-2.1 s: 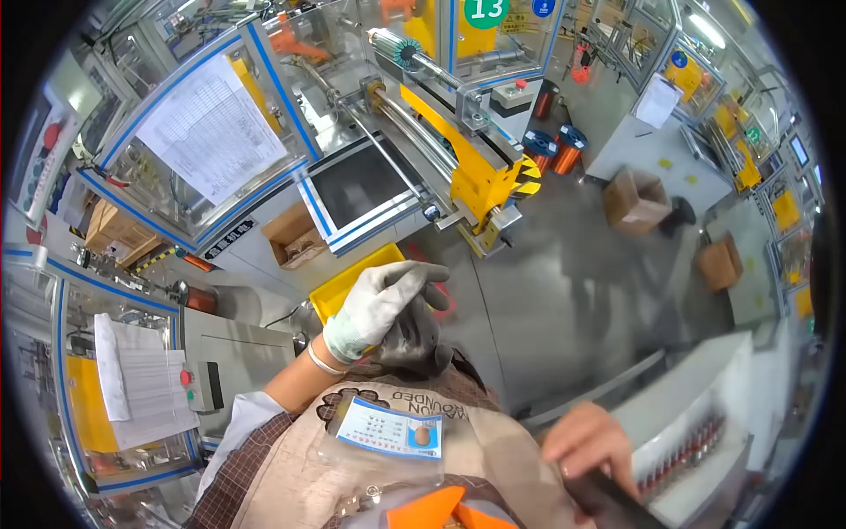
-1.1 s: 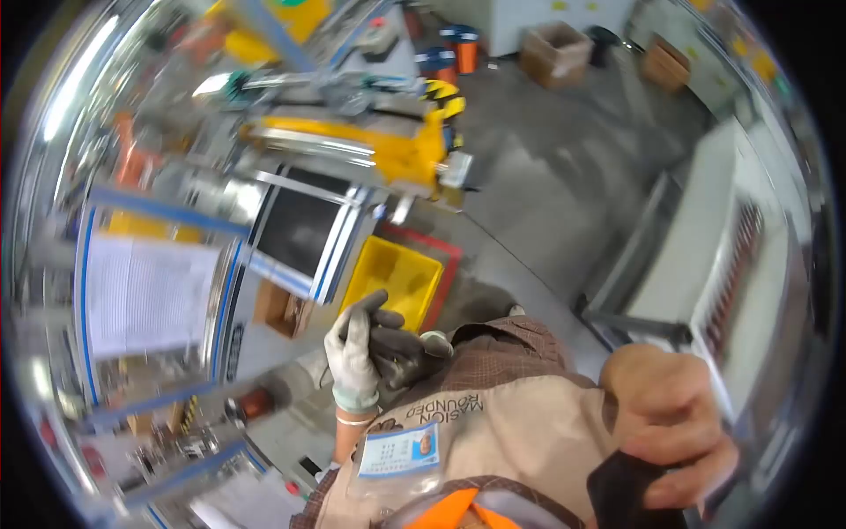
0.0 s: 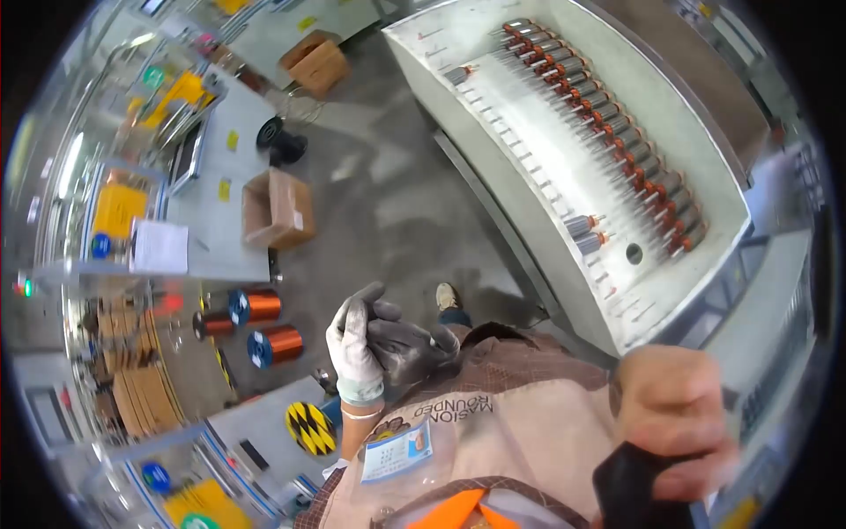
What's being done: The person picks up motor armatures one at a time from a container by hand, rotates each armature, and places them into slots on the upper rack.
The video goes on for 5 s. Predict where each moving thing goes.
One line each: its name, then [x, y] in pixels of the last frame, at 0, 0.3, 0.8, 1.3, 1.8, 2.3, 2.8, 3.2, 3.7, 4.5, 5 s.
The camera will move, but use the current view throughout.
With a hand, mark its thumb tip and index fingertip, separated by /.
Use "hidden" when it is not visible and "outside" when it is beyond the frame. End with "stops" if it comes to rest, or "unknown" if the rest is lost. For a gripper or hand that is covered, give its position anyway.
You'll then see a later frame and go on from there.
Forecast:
gray and white work glove: [410, 352] [385, 194] [517, 155] [524, 149] stops
copper-wound motor armature: [579, 226] [579, 226] [579, 226] [591, 225] [645, 179] [640, 167] [651, 161] [643, 167] [636, 172] [631, 155] [628, 162]
black smartphone: [640, 489] [619, 316] [733, 244] [785, 227] [736, 205] [722, 225] [737, 207] [736, 178] [732, 149] [720, 120] [716, 128]
left hand: [357, 301]/[378, 291] [372, 91]/[393, 97] [559, 133]/[555, 128] [589, 238]/[590, 222] [654, 178]/[650, 191] [655, 172]/[646, 185] [652, 183]/[658, 171] [642, 189]/[660, 176] [633, 194]/[655, 182] [632, 182]/[656, 164] [626, 183]/[651, 169]
right hand: [587, 504]/[638, 490] [557, 329]/[636, 294] [727, 240]/[738, 250] [778, 237]/[789, 235] [730, 196]/[744, 227] [709, 204]/[730, 254] [714, 190]/[753, 234] [693, 157]/[755, 196] [696, 139]/[754, 169] [694, 120]/[741, 141] [690, 123]/[736, 147]

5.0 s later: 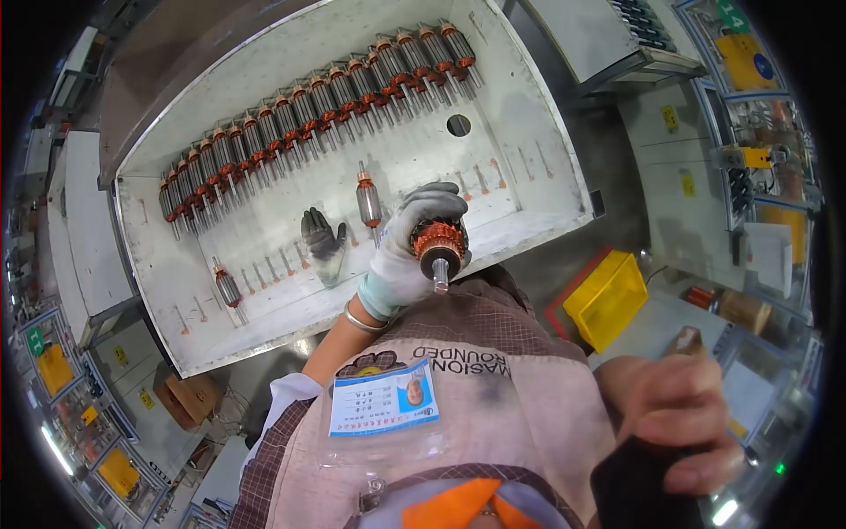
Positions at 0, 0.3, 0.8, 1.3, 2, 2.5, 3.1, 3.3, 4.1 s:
copper-wound motor armature: [439, 242] [445, 244] [449, 239] [432, 218] [443, 247] [442, 257] [465, 258] [461, 257] [457, 259]
black smartphone: [642, 487] [637, 480] [629, 471] [623, 470] [615, 450] [624, 453] [635, 444] [635, 442] [637, 432]
left hand: [468, 257]/[460, 212] [469, 259]/[466, 215] [460, 253]/[463, 209] [460, 243]/[445, 191] [442, 231]/[452, 193] [452, 241]/[452, 212] [439, 232]/[463, 206] [458, 232]/[466, 201] [479, 242]/[465, 208]
right hand: [603, 471]/[672, 474] [600, 462]/[669, 467] [582, 450]/[668, 456] [569, 437]/[662, 459] [571, 437]/[649, 445] [588, 454]/[656, 443] [602, 439]/[663, 430] [602, 434]/[662, 427] [608, 423]/[665, 420]

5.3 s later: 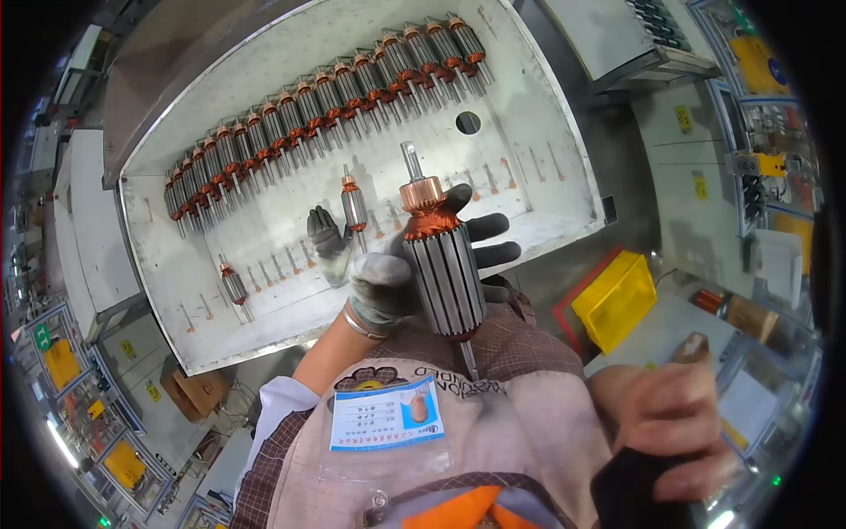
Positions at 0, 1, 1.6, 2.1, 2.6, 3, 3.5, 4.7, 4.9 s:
copper-wound motor armature: [444, 271] [375, 68] hidden hidden hidden hidden hidden hidden hidden
copper-wound motor armature: [354, 206] [354, 206] [355, 195] [374, 185] [432, 249] [470, 274] [460, 230] [432, 247] [426, 248]
black smartphone: [636, 493] [593, 227] [497, 191] [512, 249] [606, 443] [648, 472] [650, 487] [599, 518] [592, 521]
left hand: [408, 263]/[472, 190] [391, 59]/[355, 58] [372, 200]/[341, 191] [384, 183]/[387, 169] [435, 239]/[461, 216] [487, 287]/[492, 236] [502, 260]/[479, 205] [461, 274]/[455, 222] [458, 277]/[451, 221]
right hand: [616, 476]/[660, 479] [633, 200]/[619, 231] [514, 162]/[530, 193] [514, 219]/[548, 244] [600, 415]/[631, 428] [651, 453]/[663, 454] [658, 478]/[670, 472] [595, 492]/[633, 499] [589, 502]/[633, 505]

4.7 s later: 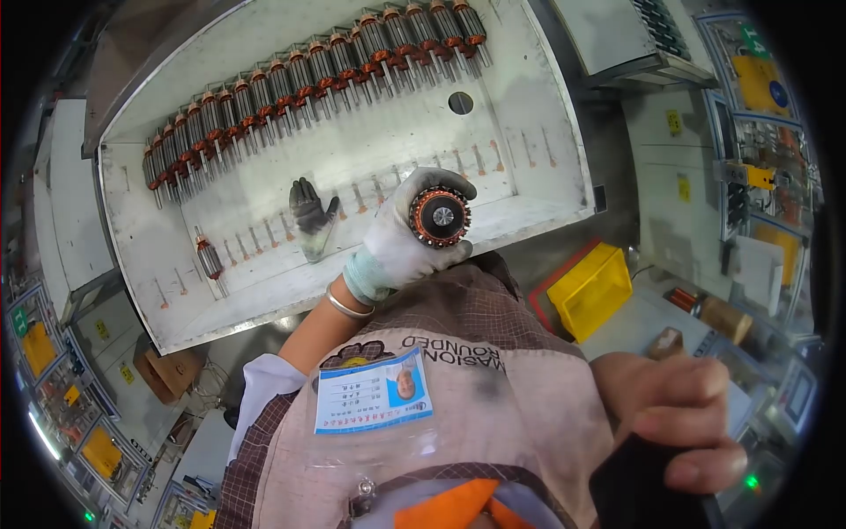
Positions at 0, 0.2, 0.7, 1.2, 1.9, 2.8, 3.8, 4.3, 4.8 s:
copper-wound motor armature: [439, 217] [433, 217] [419, 229] [420, 239] [431, 240] [410, 219] [423, 240] [425, 244] [438, 245]
black smartphone: [642, 487] [637, 490] [624, 503] [618, 501] [581, 494] [567, 489] [566, 476] [578, 472] [588, 464]
left hand: [466, 247]/[464, 193] [463, 250]/[459, 192] [459, 254]/[451, 199] [452, 257]/[449, 208] [442, 261]/[445, 213] [430, 245]/[428, 192] [416, 237]/[429, 178] [443, 245]/[439, 185] [442, 238]/[445, 174]
right hand: [642, 460]/[667, 467] [639, 469]/[669, 472] [618, 473]/[654, 479] [603, 472]/[651, 478] [572, 471]/[617, 481] [554, 469]/[609, 472] [548, 455]/[594, 473] [579, 446]/[615, 462] [587, 447]/[623, 457]

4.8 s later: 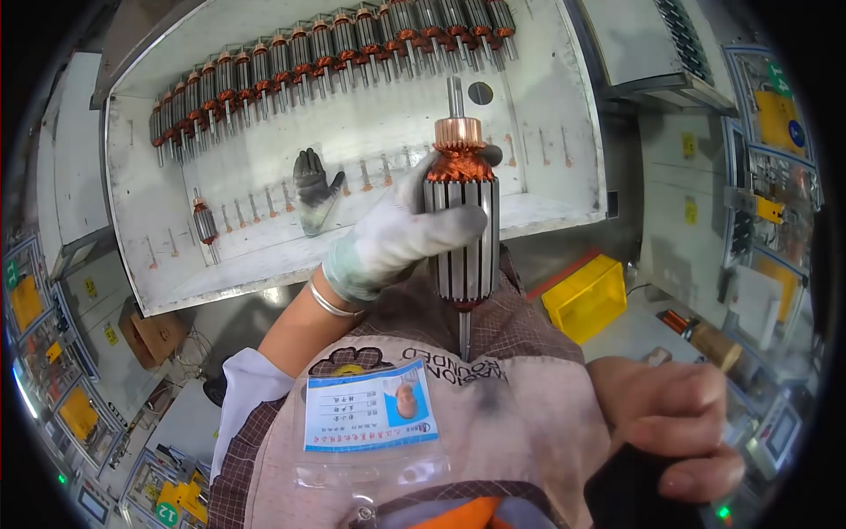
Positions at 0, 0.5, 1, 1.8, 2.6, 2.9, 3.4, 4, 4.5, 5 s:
copper-wound motor armature: [463, 234] [453, 235] [440, 234] [437, 241] [424, 216] [424, 210] [426, 201] [424, 197] [365, 60] [353, 43]
black smartphone: [633, 492] [629, 488] [622, 487] [615, 494] [617, 468] [625, 455] [634, 444] [663, 428] [695, 281] [655, 170]
left hand: [476, 224]/[480, 155] [481, 228]/[475, 171] [468, 225]/[453, 169] [437, 241]/[462, 167] [422, 215]/[450, 147] [428, 203]/[445, 148] [423, 194]/[442, 147] [413, 180]/[447, 152] [383, 50]/[359, 48] [372, 31]/[351, 26]
right hand: [639, 474]/[664, 483] [639, 465]/[656, 478] [622, 464]/[647, 478] [604, 471]/[645, 479] outside/[660, 516] [616, 509]/[672, 469] [657, 436]/[666, 435] [656, 396]/[689, 415] [721, 241]/[718, 295] [678, 134]/[690, 194]

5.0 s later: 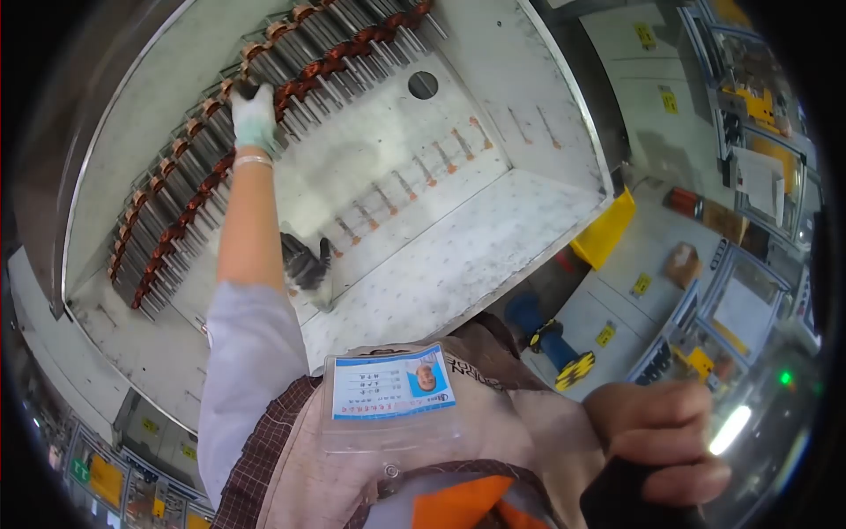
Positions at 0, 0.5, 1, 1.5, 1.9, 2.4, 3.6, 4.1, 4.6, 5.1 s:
copper-wound motor armature: [217, 329] [217, 329] [220, 326] [205, 386] [287, 505] [275, 509] [263, 475] [263, 482] [271, 487] [278, 480]
black smartphone: [627, 497] outside outside outside outside outside outside outside outside outside
left hand: [270, 81]/[245, 82] [235, 324]/[225, 321] [229, 322]/[217, 324] [194, 377]/[202, 343] [278, 507]/[296, 460] [295, 507]/[270, 475] [296, 466]/[262, 455] [298, 474]/[262, 464] [300, 476]/[270, 475] [303, 470]/[276, 469]
right hand: [652, 496]/[656, 485] outside outside outside outside outside outside outside outside outside

